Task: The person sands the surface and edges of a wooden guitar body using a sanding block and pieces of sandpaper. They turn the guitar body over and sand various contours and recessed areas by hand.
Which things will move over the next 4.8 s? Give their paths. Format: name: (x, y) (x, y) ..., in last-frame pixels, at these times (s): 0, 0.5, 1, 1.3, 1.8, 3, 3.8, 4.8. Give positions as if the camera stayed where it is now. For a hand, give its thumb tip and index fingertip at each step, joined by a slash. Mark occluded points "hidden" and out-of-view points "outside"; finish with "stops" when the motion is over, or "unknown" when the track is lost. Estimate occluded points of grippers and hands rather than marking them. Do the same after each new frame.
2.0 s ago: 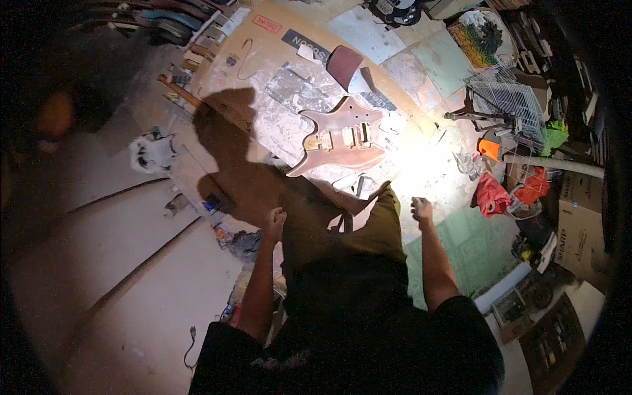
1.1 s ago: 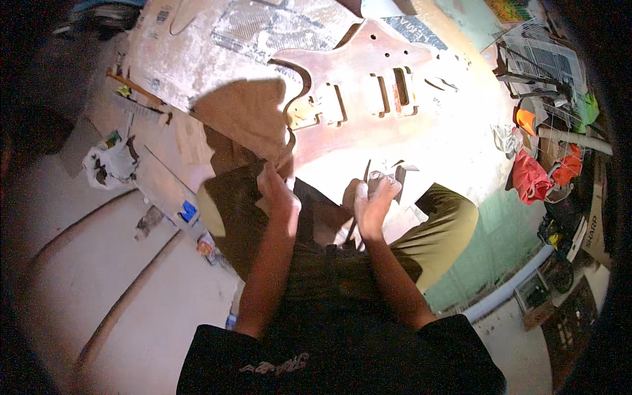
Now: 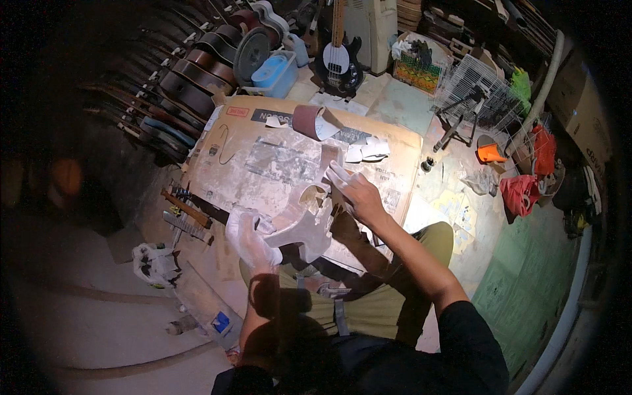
small worn pale sandpaper piece: (336, 174) (329, 181) (332, 183) (350, 185) (352, 180) (348, 186) (342, 184) (337, 194)
left hand: (247, 213)/(253, 223) (245, 211)/(249, 221) (257, 220)/(260, 230) (270, 221)/(273, 231) (263, 214)/(264, 226) (311, 186)/(311, 183) (308, 183)/(310, 180) (308, 183)/(312, 168)
right hand: (347, 194)/(333, 176) (332, 204)/(323, 181) (346, 200)/(331, 183) (360, 207)/(342, 191) (359, 200)/(341, 177) (345, 212)/(342, 180) (342, 207)/(341, 182) (337, 222)/(333, 189)

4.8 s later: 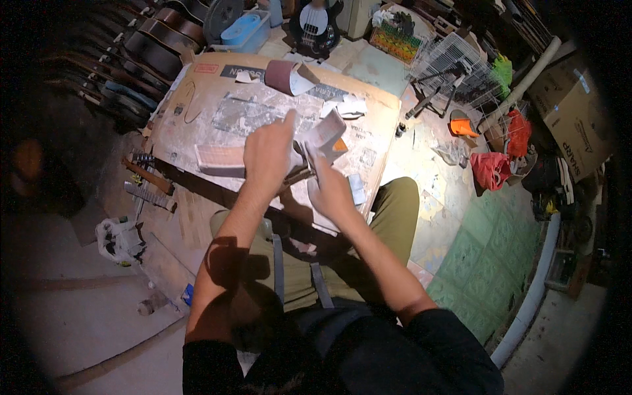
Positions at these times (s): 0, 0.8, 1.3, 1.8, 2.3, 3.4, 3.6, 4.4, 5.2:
wooden guitar body: (286, 156) (291, 148) (285, 145) (282, 143) (290, 142) (278, 144) (279, 143) (284, 139) (285, 144)
small worn pale sandpaper piece: (308, 150) (339, 114) (324, 127) (337, 108) (346, 119) (351, 101) (348, 121) stops
left hand: (282, 134)/(287, 118) (286, 128)/(287, 114) (295, 126)/(297, 114) (293, 125)/(294, 117) (302, 127)/(302, 121) (306, 123)/(307, 125) (310, 120)/(310, 121) stops
right hand: (312, 178)/(310, 141) (343, 146)/(332, 116) (333, 153)/(324, 142) (348, 132)/(340, 124) (356, 137)/(353, 132) (358, 116)/(346, 107) (358, 129)/(345, 116) (360, 129)/(348, 117) (360, 129)/(342, 112)

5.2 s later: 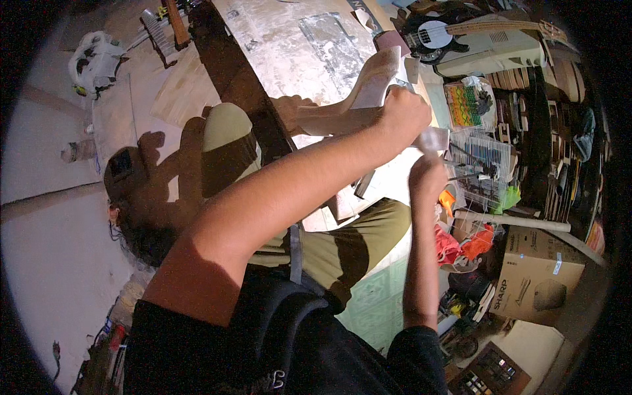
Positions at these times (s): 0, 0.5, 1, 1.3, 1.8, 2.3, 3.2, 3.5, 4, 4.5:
wooden guitar body: (367, 107) (369, 111) (382, 113) (374, 120) (371, 113) (364, 114) (367, 105) (365, 108) (361, 106) (355, 117)
small worn pale sandpaper piece: (430, 141) (417, 150) (406, 147) (392, 138) (391, 130) (388, 119) (413, 153) (417, 126) (403, 142) (363, 154)
left hand: (410, 117)/(408, 117) (411, 120)/(409, 121) (400, 111)/(403, 109) (392, 107)/(394, 104) (391, 100)/(395, 97) (387, 103)/(391, 99) (379, 121)/(399, 106) (382, 125)/(402, 107) (348, 104)/(338, 82) (378, 139)/(403, 117)
right hand: (430, 156)/(430, 131) (412, 162)/(412, 140) (391, 172)/(410, 140) (379, 157)/(401, 135) (378, 153)/(393, 138) (377, 146)/(388, 131) (420, 148)/(428, 150) (415, 123)/(422, 128) (408, 137)/(403, 138) (364, 163)/(369, 161)

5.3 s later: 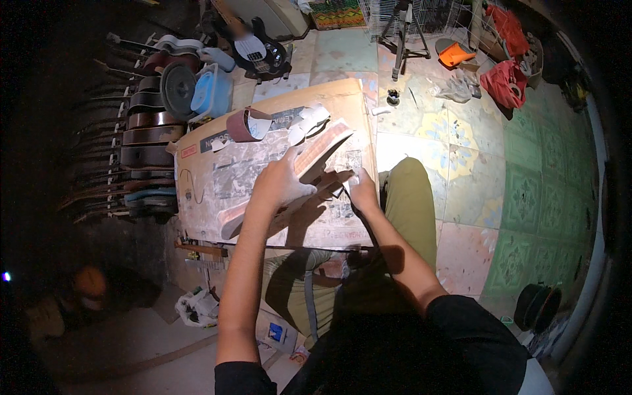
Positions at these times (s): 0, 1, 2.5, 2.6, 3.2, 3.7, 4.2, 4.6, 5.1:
wooden guitar body: (291, 188) (289, 180) (308, 221) (309, 220) (306, 227) (307, 235) (307, 234) (311, 237) (312, 240)
small worn pale sandpaper piece: (353, 178) (346, 170) hidden hidden (340, 187) (334, 182) (333, 177) (336, 175) (334, 184)
left hand: (311, 190)/(295, 150) (311, 170)/(292, 150) (330, 220)/(324, 204) (332, 220)/(325, 204) (338, 230)/(332, 215) (342, 225)/(338, 211) (341, 226)/(337, 211) (347, 230)/(343, 217) (348, 232)/(344, 218)
right hand: (349, 176)/(353, 171) (341, 174)/(347, 169) (336, 189)/(343, 185) (336, 190)/(343, 186) (335, 181)/(346, 182) (327, 182)/(342, 176) (327, 187)/(340, 180) (329, 180)/(345, 174) (331, 180)/(343, 175)

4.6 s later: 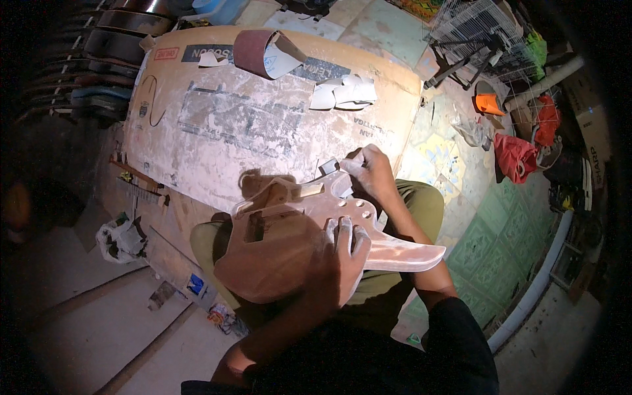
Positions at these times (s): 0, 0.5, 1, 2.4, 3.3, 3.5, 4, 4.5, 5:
wooden guitar body: (304, 239) (304, 242) (303, 237) (303, 231) (300, 228) (299, 226) (305, 209) (234, 156) (237, 146)
small worn pale sandpaper piece: (349, 167) (341, 176) (344, 183) (346, 178) hidden hidden (383, 150) (354, 140) hidden
left hand: (350, 247)/(354, 232) (351, 251)/(354, 235) (350, 244)/(355, 227) (347, 238)/(356, 216) (347, 236)/(353, 214) (350, 235)/(356, 210) (338, 213)/(326, 187) (236, 127)/(210, 115) (220, 109)/(209, 117)
right hand: (339, 168)/(358, 170) (340, 169)/(356, 170) (340, 176)/(352, 186) (333, 195)/(347, 204) (330, 202)/(345, 211) (330, 196)/(344, 205) (378, 143)/(384, 158) (350, 134)/(356, 141) (299, 72)/(305, 61)

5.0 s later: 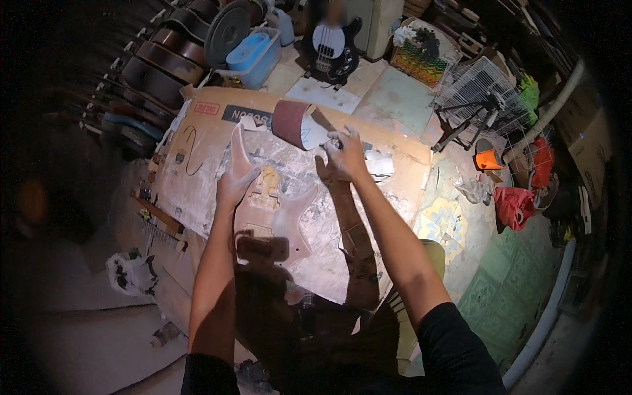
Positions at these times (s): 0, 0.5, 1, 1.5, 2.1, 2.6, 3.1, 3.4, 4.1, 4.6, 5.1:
wooden guitar body: (269, 207) (266, 221) (266, 221) (266, 221) (266, 221) (266, 221) (266, 221) (266, 221) (271, 224) (267, 229) (315, 232)
large curled maroon sandpaper sheet: (300, 125) (338, 183) (349, 263) (349, 290) (353, 272) (360, 248) (326, 191) (292, 144) (299, 159) stops
small maroon sandpaper piece: hidden hidden hidden hidden hidden hidden (473, 199) (454, 215) (366, 259) (362, 254) (374, 253)
left hand: (256, 171)/(243, 177) (296, 194)/(279, 180) (366, 260)/(377, 249) (366, 269)/(368, 264) (366, 268)/(365, 266) (377, 257)/(380, 251) (289, 143)/(289, 147) (264, 135)/(263, 135) (261, 203)/(244, 198) (249, 214)/(230, 183) (300, 213)/(291, 178)
right hand: (327, 146)/(332, 136) (375, 200)/(376, 187) (400, 258)/(401, 246) (383, 274)/(384, 266) (377, 258)/(380, 259) (388, 217)/(387, 229) (487, 190)/(480, 194) (473, 209)/(461, 206) (377, 240)/(366, 242) (373, 237)/(364, 238) (380, 249)/(375, 238)

